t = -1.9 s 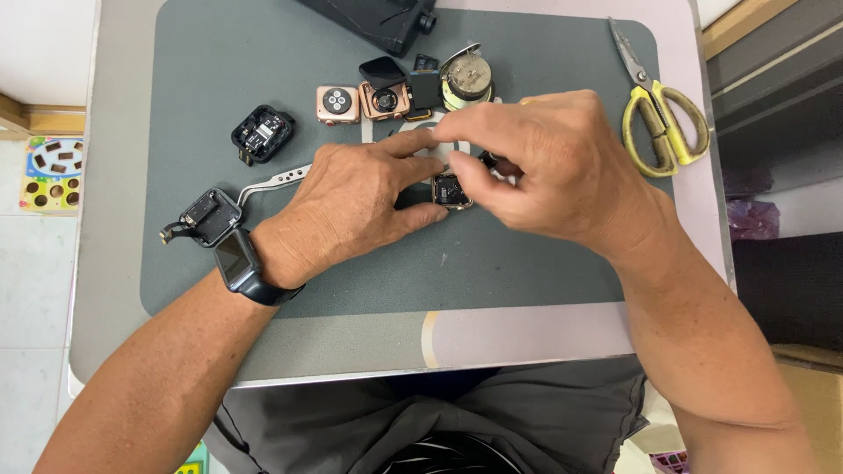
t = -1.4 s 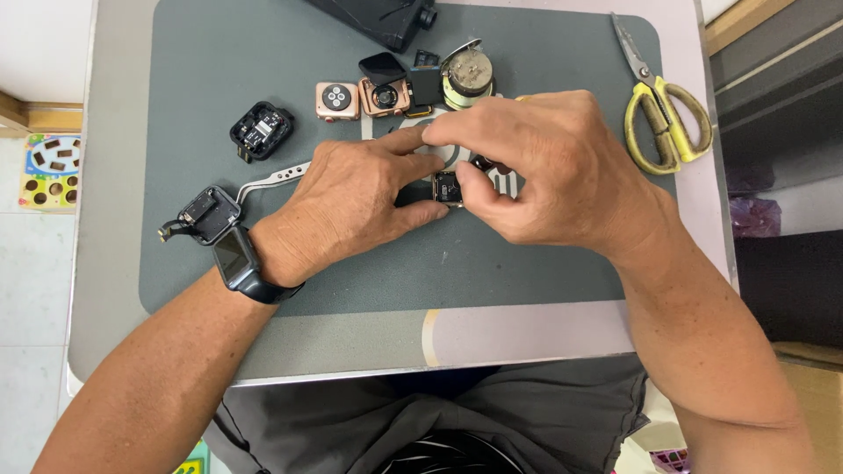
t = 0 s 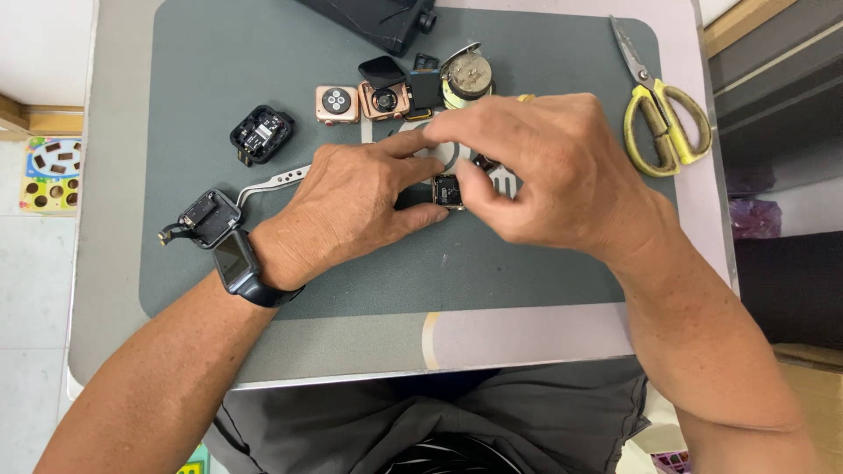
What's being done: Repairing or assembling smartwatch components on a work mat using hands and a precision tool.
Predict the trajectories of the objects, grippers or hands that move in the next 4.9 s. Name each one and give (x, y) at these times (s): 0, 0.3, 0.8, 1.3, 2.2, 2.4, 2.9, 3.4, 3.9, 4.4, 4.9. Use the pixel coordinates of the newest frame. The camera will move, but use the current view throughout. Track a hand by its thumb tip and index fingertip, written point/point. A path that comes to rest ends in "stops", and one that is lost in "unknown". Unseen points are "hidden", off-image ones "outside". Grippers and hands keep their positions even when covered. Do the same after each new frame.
black precision screwdriver: (483, 163) (483, 162) (488, 160) (485, 162) (486, 160) (485, 159) (487, 162) (496, 164) (567, 78) (580, 72) (576, 49)
right hand: (475, 149)/(436, 137) (475, 154)/(438, 135) (458, 144)/(447, 130) (478, 145)/(442, 135) (477, 151)/(435, 132) (461, 154)/(439, 125) (462, 141)/(440, 131) (465, 136)/(445, 134) (570, 47)/(616, 87) (567, 64)/(568, 7) (572, 31)/outside

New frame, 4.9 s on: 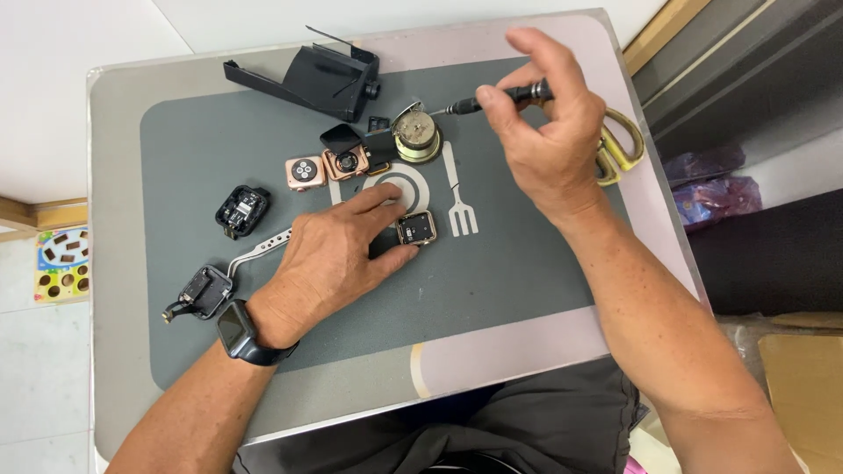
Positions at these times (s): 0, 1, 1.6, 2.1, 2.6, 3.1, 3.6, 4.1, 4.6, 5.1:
black precision screwdriver: (490, 100) (488, 120) (457, 171) (454, 172) (456, 169) (462, 169) (455, 175) stops
left hand: (409, 248)/(403, 210) (412, 251)/(404, 201) (406, 230)/(396, 192) (400, 215)/(396, 200) (391, 205)/(393, 201) (393, 211)/(393, 199) (393, 211)/(395, 200) (391, 211)/(395, 202) (390, 209)/(394, 203) (405, 230)/(393, 185)
right hand: (485, 86)/(512, 35) (493, 97)/(508, 57) (455, 151)/(458, 112) (449, 152)/(455, 116) (449, 151)/(457, 112) (454, 150)/(463, 111) (445, 158)/(453, 120) (438, 167)/(441, 123) (429, 173)/(438, 128) (437, 171)/(434, 129)

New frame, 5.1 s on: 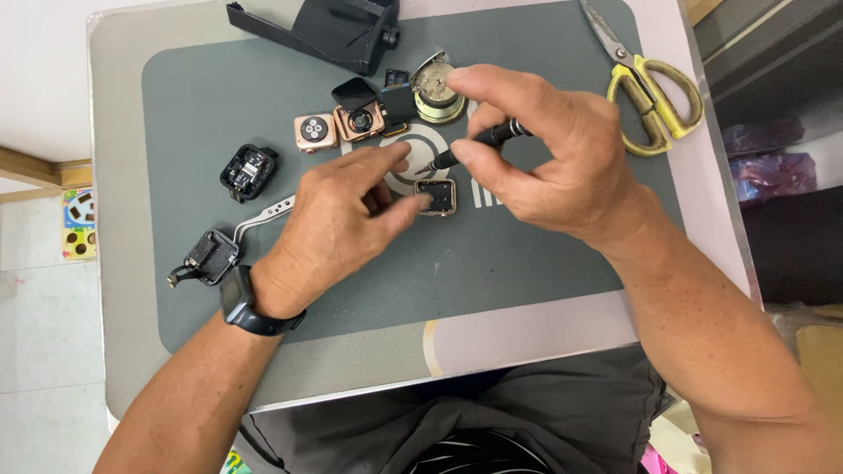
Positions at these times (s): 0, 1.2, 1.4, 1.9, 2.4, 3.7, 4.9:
black precision screwdriver: (478, 142) (473, 158) (472, 160) (467, 165) (451, 153) (453, 149) (454, 156)
left hand: (422, 200)/(410, 149) (429, 223)/(424, 177) (429, 223)/(424, 177) (428, 220)/(425, 182) (427, 220)/(433, 179) (427, 220)/(435, 177) (430, 221)/(425, 181)
right hand: (460, 133)/(460, 80) (451, 143)/(428, 117) (452, 146)/(426, 119) (456, 143)/(417, 125) (444, 133)/(392, 116) (436, 136)/(391, 112) (449, 137)/(399, 120)

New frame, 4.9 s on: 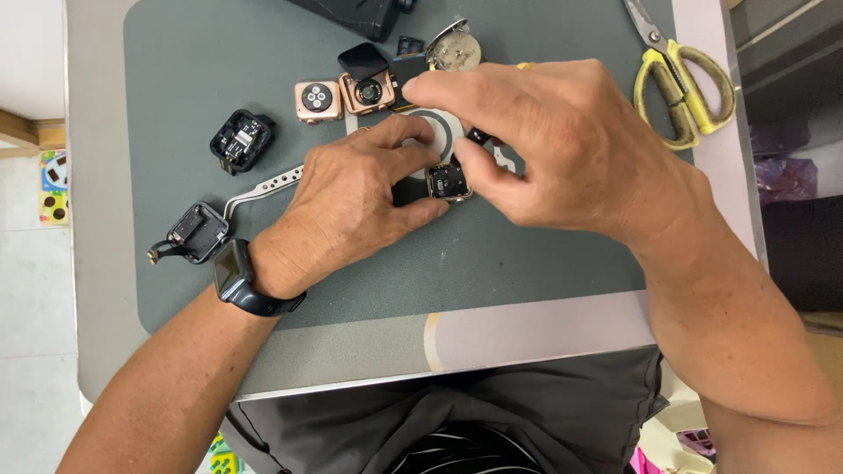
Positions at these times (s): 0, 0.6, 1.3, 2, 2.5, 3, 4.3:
right hand: (473, 115)/(421, 91) (465, 139)/(415, 100) (462, 131)/(418, 105) (461, 130)/(423, 107) (464, 142)/(418, 106) (467, 129)/(420, 111) (467, 124)/(418, 107)

